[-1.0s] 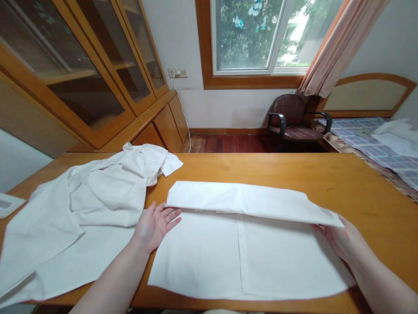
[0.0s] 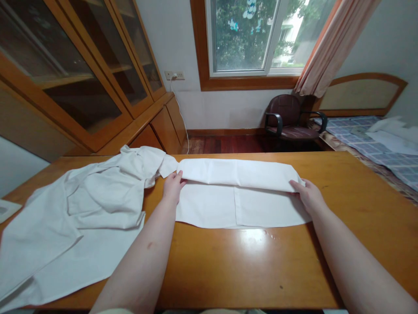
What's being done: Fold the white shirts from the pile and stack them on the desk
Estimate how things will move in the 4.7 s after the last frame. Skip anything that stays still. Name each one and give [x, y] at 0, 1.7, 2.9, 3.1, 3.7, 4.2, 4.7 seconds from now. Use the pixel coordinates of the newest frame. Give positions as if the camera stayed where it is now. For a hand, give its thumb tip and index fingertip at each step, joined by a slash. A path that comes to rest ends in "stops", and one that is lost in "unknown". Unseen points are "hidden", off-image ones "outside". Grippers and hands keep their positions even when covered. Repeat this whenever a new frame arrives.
white shirt: [240, 190] [243, 206] [242, 194] [243, 196] [244, 199] [243, 195] [242, 193]
left hand: [182, 172]/[181, 175] [180, 194]/[182, 190] [176, 193]/[183, 182] [174, 197]/[184, 188] [172, 203]/[174, 200] [185, 197]/[187, 200] [184, 196]/[186, 198]
right hand: [291, 181]/[292, 181] [307, 197]/[305, 197] [308, 192]/[309, 196] [310, 196]/[314, 202] [312, 204]/[317, 209] [304, 197]/[305, 204] [304, 198]/[303, 203]

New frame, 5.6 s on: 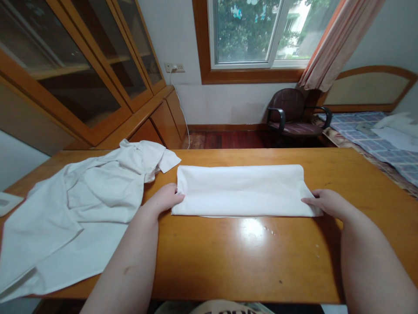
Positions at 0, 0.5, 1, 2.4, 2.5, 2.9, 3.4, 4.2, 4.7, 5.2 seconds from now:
left hand: [183, 196]/[180, 198] [180, 189]/[175, 195] [179, 180]/[178, 183] [214, 196]/[212, 178] [214, 196]/[213, 178] [215, 196]/[213, 178] [215, 195]/[213, 178] [189, 160]/[184, 158] [188, 164]/[189, 157] [195, 161]/[192, 152]
right hand: [302, 200]/[310, 205] [303, 198]/[314, 205] [302, 197]/[312, 203] [303, 196]/[309, 200] [304, 193]/[310, 195] [232, 193]/[230, 175] [236, 180]/[241, 166] [258, 170]/[261, 162] [296, 166]/[297, 172] [295, 164]/[299, 164]

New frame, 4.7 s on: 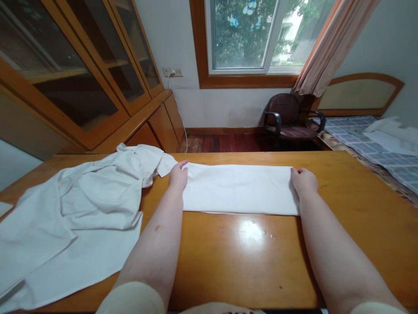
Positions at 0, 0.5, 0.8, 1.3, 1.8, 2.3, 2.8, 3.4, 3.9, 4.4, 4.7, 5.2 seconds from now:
left hand: [186, 167]/[187, 161] [194, 165]/[190, 156] [228, 183]/[228, 168] [228, 183]/[228, 170] [221, 177]/[213, 165] [208, 172]/[197, 164] [200, 170]/[190, 161] [208, 180]/[205, 168] [196, 185]/[195, 176] [226, 197]/[221, 183] [199, 196]/[197, 183] [187, 194]/[182, 183]
right hand: [293, 169]/[294, 175] [292, 167]/[296, 167] [245, 180]/[247, 166] [239, 185]/[241, 171] [244, 180]/[250, 167] [257, 175]/[270, 166] [266, 174]/[277, 165] [255, 182]/[261, 170] [272, 187]/[279, 177] [236, 193]/[242, 179] [261, 192]/[265, 181] [275, 193]/[280, 181]

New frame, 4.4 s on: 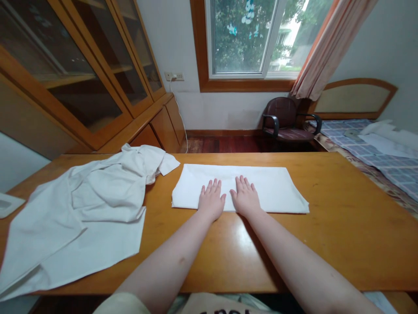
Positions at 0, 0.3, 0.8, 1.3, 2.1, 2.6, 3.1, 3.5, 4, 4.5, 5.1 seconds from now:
white shirt: [238, 188] [238, 188] [238, 188] [235, 185] [235, 184] [237, 183] [238, 185] [241, 184] [228, 188] stops
left hand: [223, 194]/[220, 181] [199, 193]/[196, 182] [187, 192]/[183, 182] [188, 191]/[183, 183] [193, 196]/[186, 186] [185, 190]/[172, 182] [195, 194]/[197, 183] [215, 209]/[220, 191] [194, 192]/[189, 177] [205, 199]/[204, 197] [207, 205]/[211, 196]
right hand: [233, 190]/[239, 178] [256, 190]/[260, 179] [269, 191]/[275, 180] [268, 186]/[273, 175] [217, 210]/[218, 191] [216, 212]/[218, 191] [213, 221]/[216, 192] [218, 207]/[214, 195] [238, 206]/[228, 201] [237, 191]/[238, 197] [247, 196]/[244, 197]

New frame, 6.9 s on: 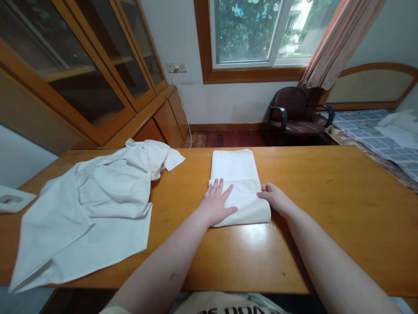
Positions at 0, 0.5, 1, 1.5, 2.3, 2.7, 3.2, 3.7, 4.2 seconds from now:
left hand: [237, 209]/[232, 186] [247, 210]/[253, 197] [250, 213]/[244, 188] unknown
right hand: [257, 194]/[264, 192] [257, 190]/[264, 193] [258, 191]/[264, 194] [259, 209]/[265, 203] [259, 213]/[267, 202] [263, 207]/[268, 190] [246, 196]/[247, 182] [248, 194]/[251, 180] [254, 187]/[258, 178]

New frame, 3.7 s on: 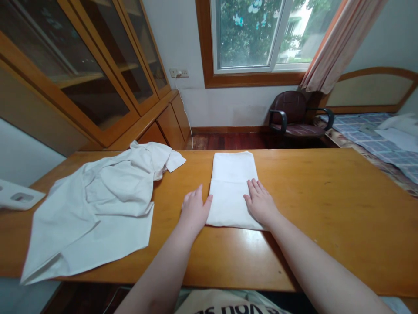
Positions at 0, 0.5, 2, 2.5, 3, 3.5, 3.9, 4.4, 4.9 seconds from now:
left hand: [210, 195]/[203, 187] [210, 223]/[211, 211] [210, 220]/[207, 203] [236, 209]/[234, 190] [230, 201]/[224, 183] [223, 194]/[223, 182] [233, 204]/[231, 186] [214, 186]/[213, 187] [216, 183]/[215, 182]
right hand: [246, 195]/[249, 182] [253, 188]/[257, 179] [252, 187]/[254, 178] [253, 187]/[255, 178] [256, 186]/[256, 180] [257, 186]/[256, 181] [255, 186]/[256, 181] [258, 185]/[256, 186] [259, 185]/[259, 184]

